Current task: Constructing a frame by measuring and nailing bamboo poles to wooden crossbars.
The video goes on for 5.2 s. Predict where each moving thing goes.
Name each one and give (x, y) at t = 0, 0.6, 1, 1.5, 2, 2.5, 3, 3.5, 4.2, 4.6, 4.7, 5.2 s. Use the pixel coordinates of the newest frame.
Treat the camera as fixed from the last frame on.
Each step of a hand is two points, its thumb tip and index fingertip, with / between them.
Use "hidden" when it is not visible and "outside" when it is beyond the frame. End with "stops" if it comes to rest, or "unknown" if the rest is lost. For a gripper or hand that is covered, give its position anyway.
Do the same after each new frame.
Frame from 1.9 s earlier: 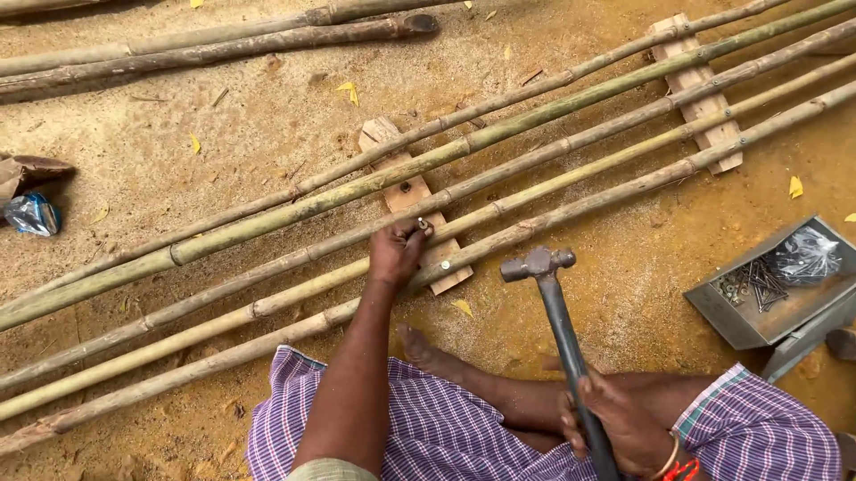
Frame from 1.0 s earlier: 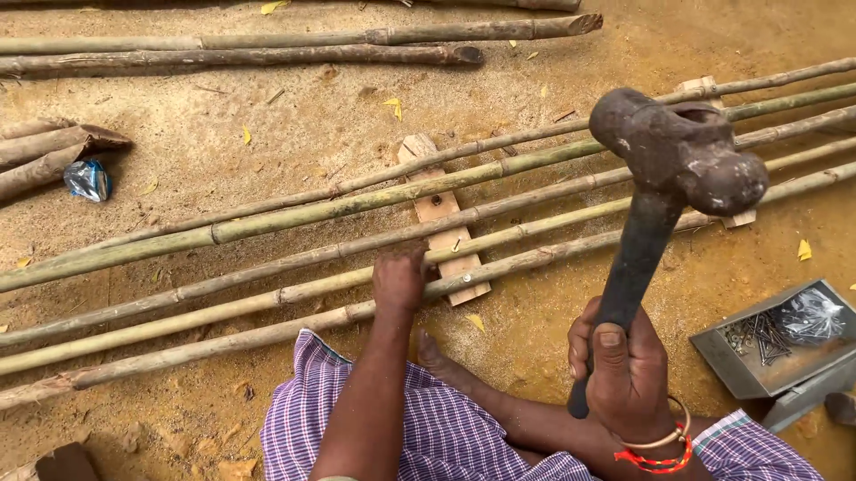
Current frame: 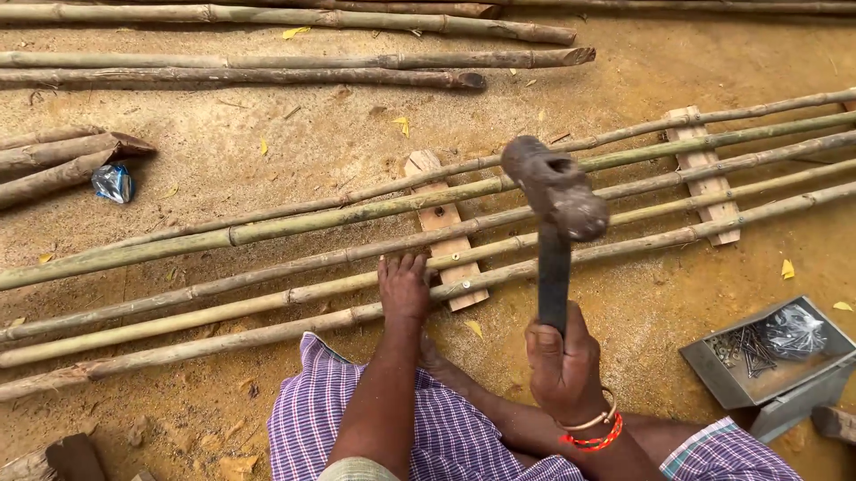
ball-peen hammer: (554, 247) (499, 276) (552, 339) (557, 377) (557, 377) (557, 377) (557, 377) (557, 377) (557, 377) (557, 377) (557, 377) (571, 390)
nail with washer: hidden hidden hidden hidden hidden hidden hidden (589, 352) (546, 352) (557, 346) (531, 315) (457, 225)
left hand: (431, 272)/(423, 257) (434, 277)/(424, 260) (428, 274)/(419, 256) (411, 269)/(398, 258) (412, 275)/(399, 264) (436, 275)/(419, 253) (521, 351)/(529, 360) (534, 352)/(547, 346) (536, 351)/(543, 340) (543, 357)/(547, 330) (552, 367)/(566, 331) (450, 227)/(450, 226)
right hand: (522, 326)/(522, 333) (516, 330)/(521, 332) (555, 371)/(548, 394) (755, 342)/(753, 350) (754, 351)/(752, 351) (735, 354)/(737, 352) (553, 366)/(552, 362) (580, 364)/(579, 358) (567, 363)/(568, 353) (570, 361)/(565, 349) (569, 366)/(553, 356) (559, 368)/(559, 372)

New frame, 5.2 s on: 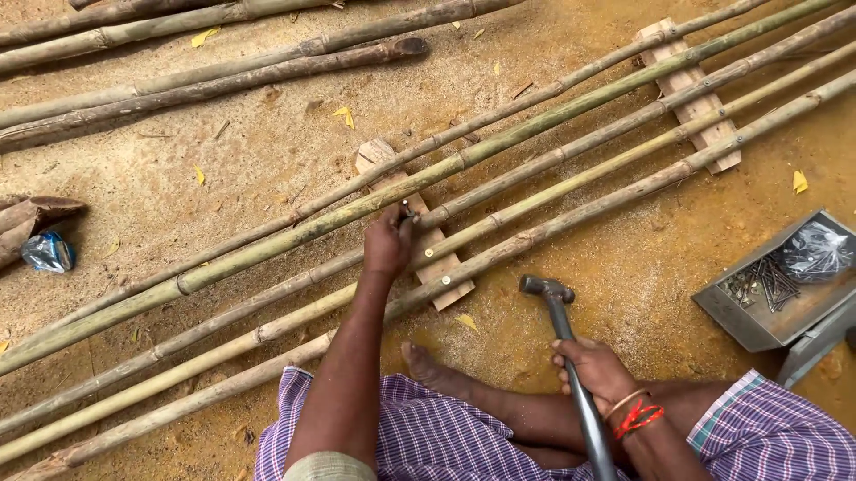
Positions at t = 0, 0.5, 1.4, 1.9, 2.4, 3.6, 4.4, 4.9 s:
ball-peen hammer: (571, 361) (510, 269) (509, 242) (491, 272) (484, 265) (544, 384) stops
left hand: (412, 219)/(412, 217) (420, 222)/(423, 222) (394, 259)/(364, 256) (398, 264)/(369, 262) (399, 266)/(368, 262) (341, 279)/(312, 262) (421, 283)/(382, 280) (531, 303)/(543, 318)
right hand: (553, 344)/(555, 346) (523, 302)/(509, 315) (516, 266)/(511, 288) (492, 281)/(500, 299) (491, 278)/(498, 295) (778, 297)/(780, 299) (724, 297)/(735, 300) (719, 281)/(722, 283)

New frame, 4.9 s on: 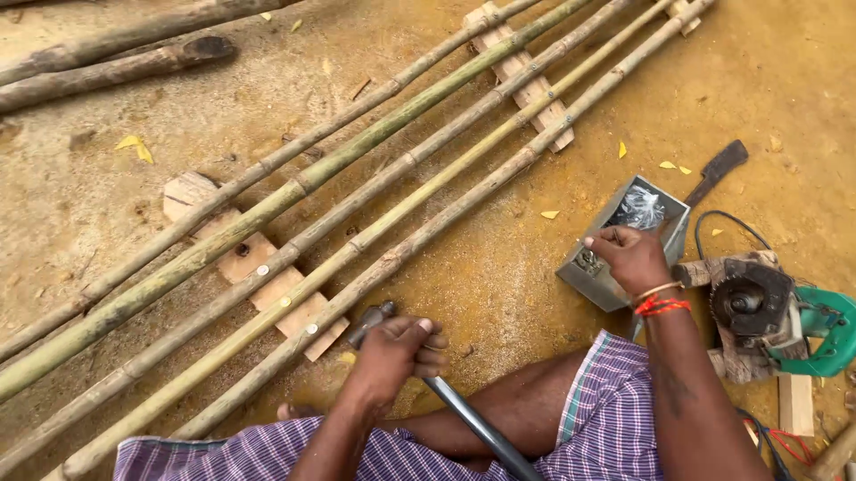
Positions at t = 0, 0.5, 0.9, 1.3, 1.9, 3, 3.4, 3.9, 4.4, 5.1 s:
ball-peen hammer: (444, 393) (444, 393) (444, 393) (444, 393) (435, 366) (296, 280) (310, 273) (301, 198) (382, 135) (289, 243)
nail with washer: (583, 242) (471, 329) (444, 342) (443, 354) (230, 220) (244, 236) (233, 224) (245, 233) stops
left hand: (418, 318)/(433, 328) (405, 333)/(427, 322) (415, 336)/(426, 319) (418, 346)/(420, 309) (246, 239)/(248, 237) (247, 235)/(253, 232) (228, 238)/(231, 231) (195, 246)/(158, 226) (199, 245)/(159, 221) (205, 248)/(163, 222)
right hand: (579, 248)/(582, 248) (447, 340)/(436, 327) (444, 342)/(434, 331) (456, 327)/(437, 308) (435, 371)/(451, 362) (330, 303)/(344, 331) (350, 305)/(364, 335) (324, 281)/(333, 292) (330, 240)/(328, 239) (332, 294)/(343, 301)

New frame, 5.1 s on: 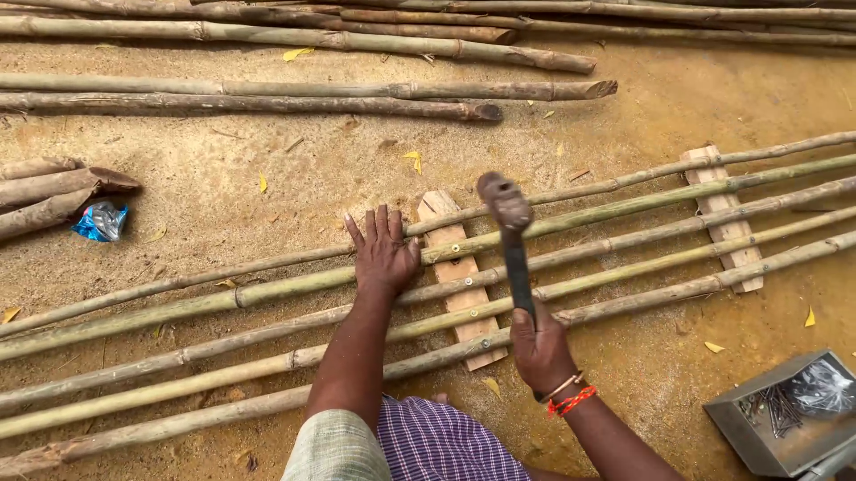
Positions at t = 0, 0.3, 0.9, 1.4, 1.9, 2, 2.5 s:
ball-peen hammer: (516, 265) (554, 387) (579, 440) stops
left hand: (418, 242)/(396, 212) (412, 241)/(390, 211) (444, 316)/(433, 322) (458, 309)/(449, 307) (470, 310)/(462, 305) (473, 312)/(464, 307) (593, 388)/(601, 398)
right hand: (529, 317)/(523, 327) (557, 412)/(552, 441) (787, 404)/(785, 406) (760, 422)/(755, 416) (751, 408)/(749, 402) (744, 406)/(746, 405) (660, 413)/(654, 414)

